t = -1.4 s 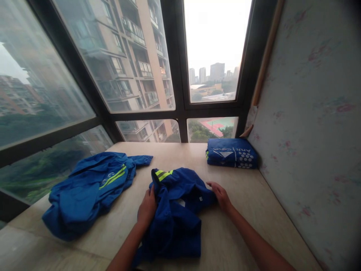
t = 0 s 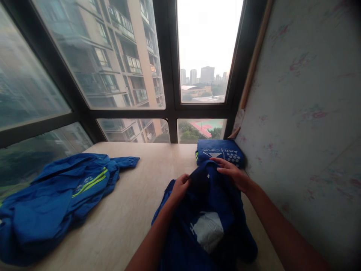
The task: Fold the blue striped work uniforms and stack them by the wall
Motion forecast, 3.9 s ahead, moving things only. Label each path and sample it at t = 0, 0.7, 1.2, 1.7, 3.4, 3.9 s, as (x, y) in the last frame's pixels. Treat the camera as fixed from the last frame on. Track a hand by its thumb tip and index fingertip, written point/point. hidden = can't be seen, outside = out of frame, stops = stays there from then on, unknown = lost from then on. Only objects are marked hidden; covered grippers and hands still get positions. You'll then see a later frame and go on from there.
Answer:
blue work jacket with yellow stripes: (204, 218) (192, 232) (191, 234) (191, 235) (167, 189) (170, 203)
left hand: (194, 180)/(194, 181) (156, 184)/(159, 181) (156, 216)/(156, 206) (146, 198)/(150, 196) unknown
right hand: (218, 169)/(211, 160) (221, 190)/(218, 186) (237, 212)/(229, 199) (237, 197)/(236, 197) (165, 123)/(167, 120) (177, 230)/(171, 211)

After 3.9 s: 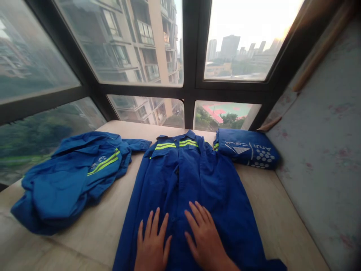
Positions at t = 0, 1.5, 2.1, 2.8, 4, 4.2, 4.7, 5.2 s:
left hand: (166, 233)/(168, 213) (160, 240)/(164, 225) (157, 242)/(159, 228) (156, 260)/(155, 244) (182, 226)/(180, 230) (183, 226)/(181, 223) (182, 227)/(181, 233) (180, 226)/(181, 237)
right hand: (191, 229)/(185, 208) (248, 213)/(241, 205) (237, 220)/(228, 210) (180, 232)/(173, 231) (186, 222)/(184, 218) (184, 226)/(181, 223) (186, 225)/(182, 221) (186, 228)/(181, 221)

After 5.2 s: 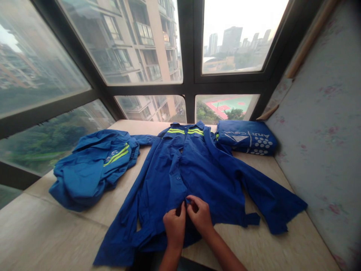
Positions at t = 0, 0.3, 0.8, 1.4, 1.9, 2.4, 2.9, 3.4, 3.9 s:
left hand: (184, 202)/(186, 212) (187, 201)/(188, 210) (189, 203)/(188, 208) (188, 201)/(187, 216) (185, 201)/(186, 206) (184, 215)/(189, 223) (186, 185)/(186, 180) (184, 182)/(184, 183) (185, 179)/(188, 180)
right hand: (189, 204)/(186, 199) (190, 202)/(186, 199) (188, 204)/(186, 203) (188, 202)/(186, 205) (188, 200)/(186, 203) (198, 198)/(199, 204) (196, 203)/(196, 208) (194, 183)/(193, 183) (193, 178)/(190, 176)

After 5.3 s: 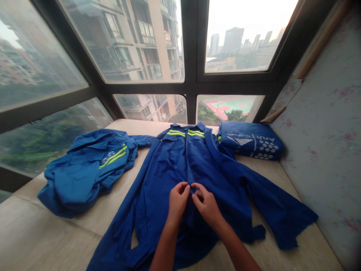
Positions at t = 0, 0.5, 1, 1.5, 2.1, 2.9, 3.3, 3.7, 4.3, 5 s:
blue work jacket with yellow stripes: (189, 181) (189, 181) (189, 181) (189, 182) (189, 182) (193, 195) stops
left hand: (191, 185)/(191, 185) (190, 187)/(190, 185) (190, 186)/(190, 185) (189, 186)/(188, 184) (189, 188)/(186, 186) (196, 212)/(198, 210) (190, 179)/(191, 176) (189, 179)/(190, 179) (188, 178)/(191, 176) (189, 177)/(191, 176)
right hand: (194, 196)/(190, 187) (193, 197)/(190, 187) (194, 188)/(191, 189) (194, 188)/(191, 189) (191, 184)/(191, 188) (200, 202)/(201, 207) (195, 181)/(196, 175) (198, 181)/(196, 178) (197, 180)/(192, 176) (196, 181)/(192, 178)

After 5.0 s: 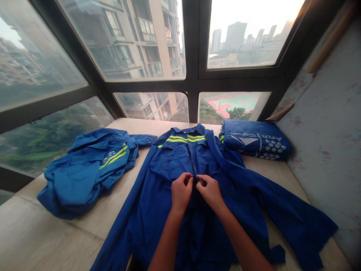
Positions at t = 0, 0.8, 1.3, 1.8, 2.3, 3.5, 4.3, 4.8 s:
left hand: (191, 178)/(193, 177) (191, 179)/(194, 178) (195, 176)/(195, 178) (191, 175)/(191, 175) (191, 176)/(192, 175) (185, 167)/(188, 164) (190, 161)/(192, 160) (191, 160)/(194, 159)
right hand: (199, 182)/(194, 179) (199, 180)/(194, 178) (196, 181)/(195, 178) (195, 185)/(194, 176) (194, 177)/(193, 178) (193, 165)/(191, 163) (198, 161)/(194, 158) (199, 162)/(196, 159)

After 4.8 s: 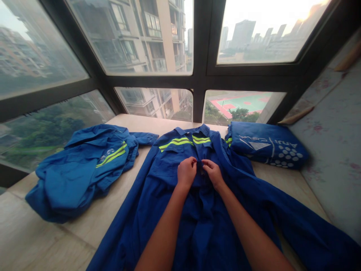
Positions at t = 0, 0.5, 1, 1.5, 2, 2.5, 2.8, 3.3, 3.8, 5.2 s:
left hand: (195, 163)/(198, 162) (195, 164)/(198, 163) (196, 164)/(198, 163) (196, 163)/(196, 164) (195, 164)/(195, 163) (196, 170)/(197, 168) (190, 160)/(193, 157) (191, 152)/(192, 152) (193, 150)/(192, 152) (194, 152)/(196, 151)
right hand: (204, 166)/(200, 162) (202, 167)/(198, 163) (201, 166)/(199, 162) (200, 168)/(197, 164) (198, 166)/(198, 166) (199, 165)/(200, 171) (193, 155)/(192, 153) (197, 153)/(195, 151) (197, 151)/(195, 150) (198, 150)/(196, 150)

